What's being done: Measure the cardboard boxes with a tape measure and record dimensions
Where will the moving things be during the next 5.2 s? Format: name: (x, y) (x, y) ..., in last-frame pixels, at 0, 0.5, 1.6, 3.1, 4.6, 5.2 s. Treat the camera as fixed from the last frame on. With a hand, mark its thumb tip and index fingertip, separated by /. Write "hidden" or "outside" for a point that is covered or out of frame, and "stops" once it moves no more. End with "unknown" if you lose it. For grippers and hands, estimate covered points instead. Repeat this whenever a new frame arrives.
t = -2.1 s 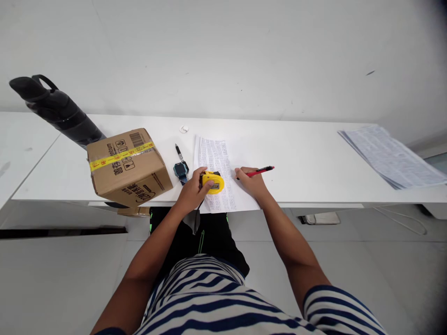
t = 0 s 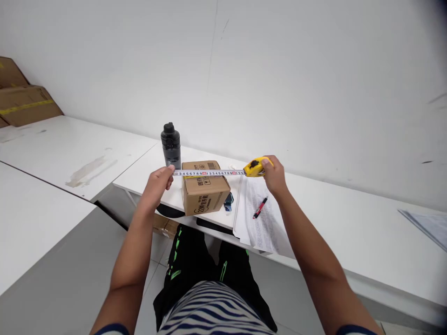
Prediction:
yellow tape measure: (256, 167) (238, 169) (231, 193) (176, 173) (180, 171) (231, 220)
left hand: (173, 166)/(168, 180) (189, 173)/(181, 186) (218, 153)/(205, 165) (169, 183)/(167, 175) (167, 181)/(166, 174) (222, 223)/(217, 203)

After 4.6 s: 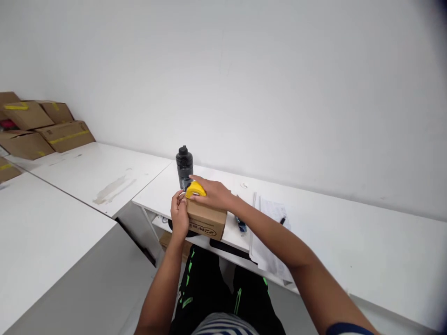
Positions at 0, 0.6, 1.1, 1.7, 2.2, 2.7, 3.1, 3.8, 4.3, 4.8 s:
yellow tape measure: (196, 190) (247, 241) (270, 232) (270, 231) (271, 232) (271, 233) (271, 232) (274, 236) (272, 240) (247, 231)
red pen: (282, 221) (282, 221) (276, 213) (339, 241) (337, 241) (338, 241) (337, 240) (340, 241) (300, 230) (298, 232)
left hand: (184, 199)/(183, 192) (238, 244)/(233, 222) (280, 239)/(270, 221) (281, 244)/(270, 223) (282, 245)/(272, 224) (282, 246)/(271, 224) (283, 245)/(271, 225) (286, 251)/(275, 224) (286, 259)/(273, 229) (241, 232)/(229, 221)
right hand: (194, 198)/(190, 177) (245, 251)/(252, 227) (293, 217)/(286, 212) (307, 228)/(310, 242) (307, 230)/(313, 244) (308, 230)/(316, 244) (309, 231)/(319, 246) (310, 232)/(323, 247) (305, 231)/(306, 216) (246, 241)/(240, 222)

